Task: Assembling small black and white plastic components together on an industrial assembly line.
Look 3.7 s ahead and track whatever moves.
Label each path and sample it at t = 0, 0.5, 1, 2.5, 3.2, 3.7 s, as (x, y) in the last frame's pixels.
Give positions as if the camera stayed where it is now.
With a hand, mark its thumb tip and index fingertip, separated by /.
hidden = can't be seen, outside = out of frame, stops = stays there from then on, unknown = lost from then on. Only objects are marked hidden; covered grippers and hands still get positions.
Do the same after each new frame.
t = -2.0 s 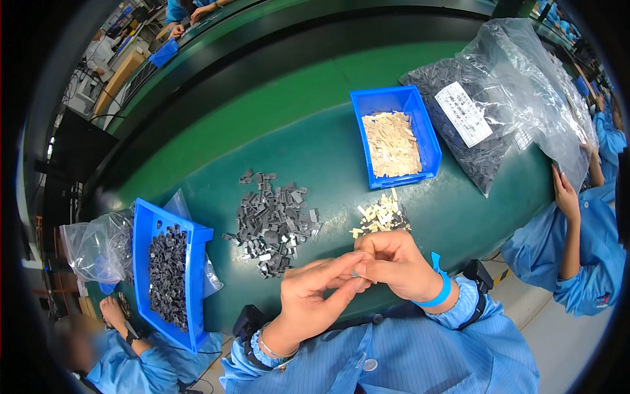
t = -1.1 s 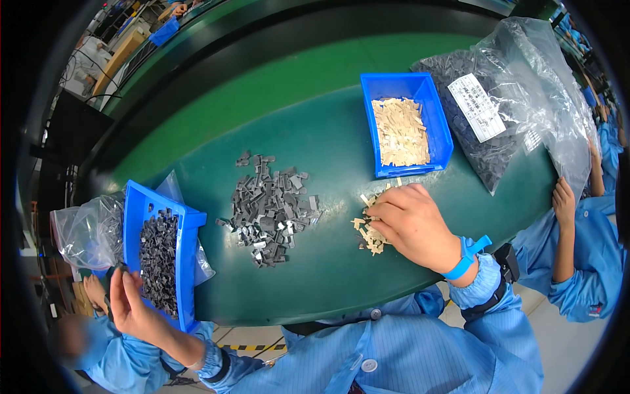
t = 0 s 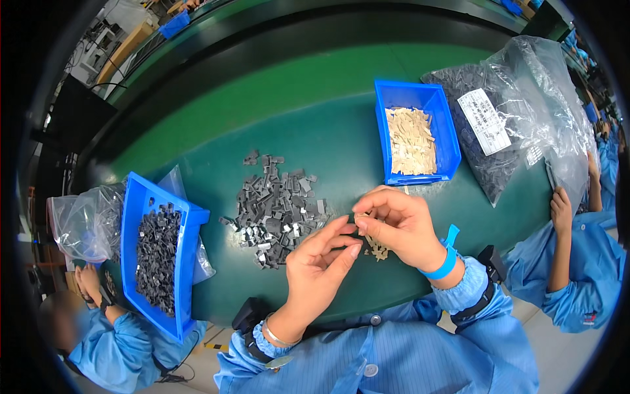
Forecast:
black adhesive strip with cream backing: (358, 217) (360, 247) (366, 248) (360, 253) (358, 249) hidden
left hand: (355, 249)/(348, 220) (356, 252)/(354, 241) (359, 260)/(366, 251) (349, 256)/(351, 245) (345, 254)/(346, 242) (321, 259)/(317, 255)
right hand: (360, 222)/(361, 216) (367, 242)/(364, 237) (371, 249)/(373, 241) (370, 256)/(365, 252) (375, 245)/(367, 240) (452, 142)/(452, 135)

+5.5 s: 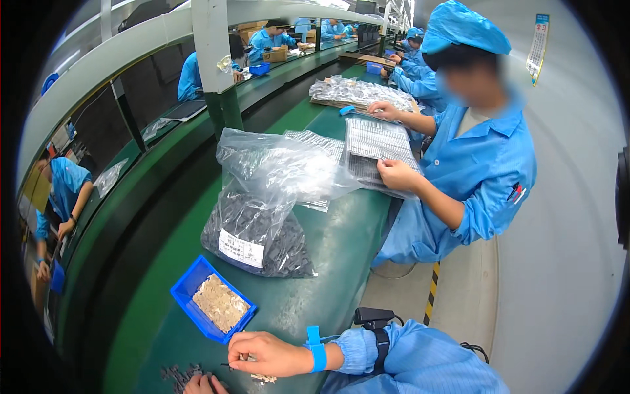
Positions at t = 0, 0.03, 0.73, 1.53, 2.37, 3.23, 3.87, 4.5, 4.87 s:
black adhesive strip with cream backing: (225, 364) (225, 365) (231, 376) (239, 390) (241, 391) (242, 391) (238, 393) stops
left hand: (213, 377)/(207, 377) (212, 377)/(206, 376) outside outside/(239, 391) outside/(237, 393) outside/(236, 393) outside outside/(231, 393) outside/(230, 393)
right hand: (235, 366)/(238, 363) (235, 366)/(238, 363) outside (247, 392)/(241, 388) outside/(246, 392) outside/(249, 393) (242, 384)/(239, 383) (241, 391)/(232, 388) (241, 387)/(237, 385)

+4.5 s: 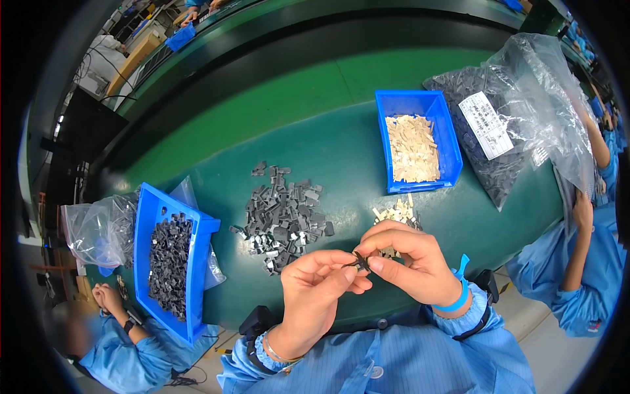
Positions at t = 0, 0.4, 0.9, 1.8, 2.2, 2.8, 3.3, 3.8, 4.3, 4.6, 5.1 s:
black plastic cover: (358, 264) (359, 263) (357, 257) (362, 265) (362, 264) (366, 277) (378, 268) (371, 297) (146, 261) hidden hidden
left hand: (348, 269)/(353, 255) (347, 267)/(351, 253) (350, 267)/(352, 246) (353, 274)/(356, 257) (354, 275)/(358, 252) (363, 285)/(366, 250) (366, 276)/(375, 258) (343, 294)/(360, 287) (139, 270)/(124, 258) (164, 261)/(146, 244) (328, 269)/(330, 251)
right hand: (372, 262)/(364, 251) (375, 256)/(373, 251) (415, 211)/(419, 207) (382, 248)/(382, 245) (372, 272)/(371, 257) (376, 277)/(378, 274) (387, 264)/(383, 267) (372, 299)/(385, 274) (431, 218)/(432, 210) (416, 218)/(416, 206) (405, 213)/(411, 208)

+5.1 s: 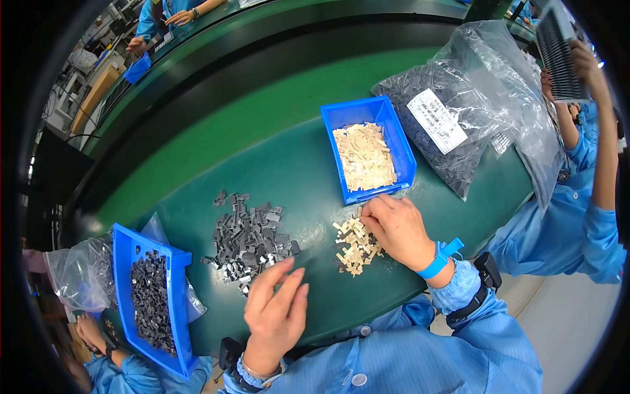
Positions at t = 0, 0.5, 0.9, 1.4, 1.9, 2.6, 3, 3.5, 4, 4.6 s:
black adhesive strip with cream backing: hidden (347, 272) (339, 277) (341, 277) (337, 261) (331, 267) (323, 262) (323, 265) (320, 264) (319, 257)
left hand: (299, 287)/(296, 270) (346, 286)/(347, 269) (337, 285)/(341, 276) (334, 287)/(342, 280) (325, 273)/(341, 268) (319, 276)/(334, 273) (313, 269)/(327, 269) (311, 272)/(325, 273) (311, 271)/(325, 271) (313, 263)/(323, 263)
right hand: (367, 220)/(371, 215) (356, 272)/(356, 267) (350, 280)/(347, 269) (382, 189)/(381, 185) (386, 190)/(388, 181) (377, 213)/(383, 203) (378, 211)/(382, 211) (388, 212)/(391, 215) (384, 212)/(384, 205) (383, 216)/(381, 209)

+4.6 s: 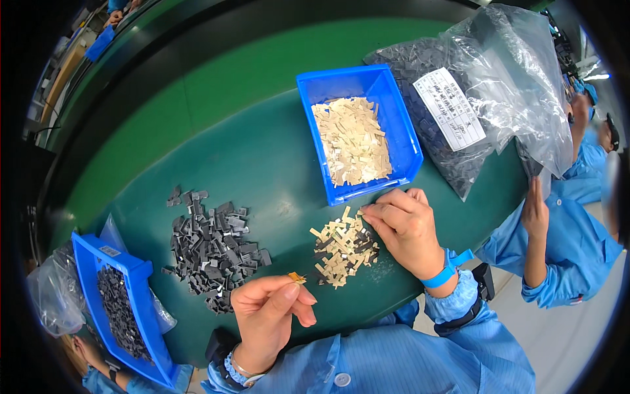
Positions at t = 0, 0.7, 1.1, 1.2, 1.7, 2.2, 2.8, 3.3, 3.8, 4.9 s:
black adhesive strip with cream backing: (296, 278) hidden hidden hidden hidden hidden hidden hidden hidden (328, 306)
left hand: (289, 286)/(302, 286) (260, 277)/(263, 262) (248, 278)/(252, 258) (247, 279)/(254, 261) (253, 289)/(263, 272) (240, 286)/(246, 268) (237, 289)/(244, 274) (260, 298)/(257, 296) (302, 307)/(315, 299) (318, 320)/(321, 307)
right hand: (374, 217)/(371, 211) (350, 221)/(355, 221) (344, 219)/(349, 218) (343, 219)/(347, 218) (344, 218)/(347, 214) (362, 183)/(366, 182) (349, 206)/(353, 197) outside (366, 335)/(369, 331) (343, 310)/(344, 303)

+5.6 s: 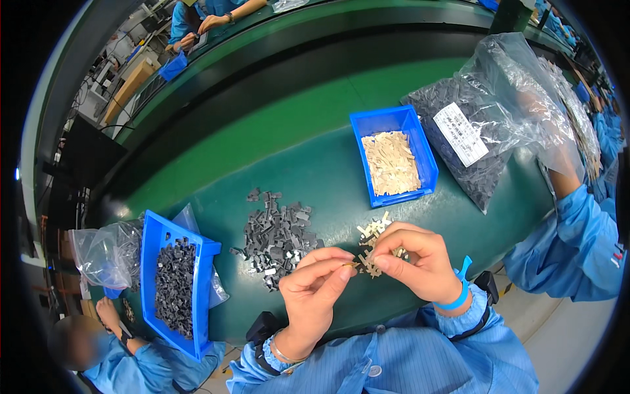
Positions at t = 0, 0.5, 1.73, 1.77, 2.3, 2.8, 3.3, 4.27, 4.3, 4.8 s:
black adhesive strip with cream backing: (350, 264) (363, 260) (358, 271) (356, 274) hidden hidden hidden (360, 265) stops
left hand: (350, 273)/(351, 262) (358, 269)/(359, 256) (339, 288)/(355, 289) (341, 290)/(354, 291) (348, 293)/(350, 286) (309, 218)/(306, 210) (341, 279)/(353, 271) (352, 285)/(349, 266) stops
right hand: (373, 266)/(374, 260) (368, 266)/(366, 257) (374, 255)/(374, 248) (370, 264)/(369, 257) (364, 280)/(366, 275) (378, 240)/(383, 238) (360, 290)/(363, 261) (370, 274)/(369, 266) stops

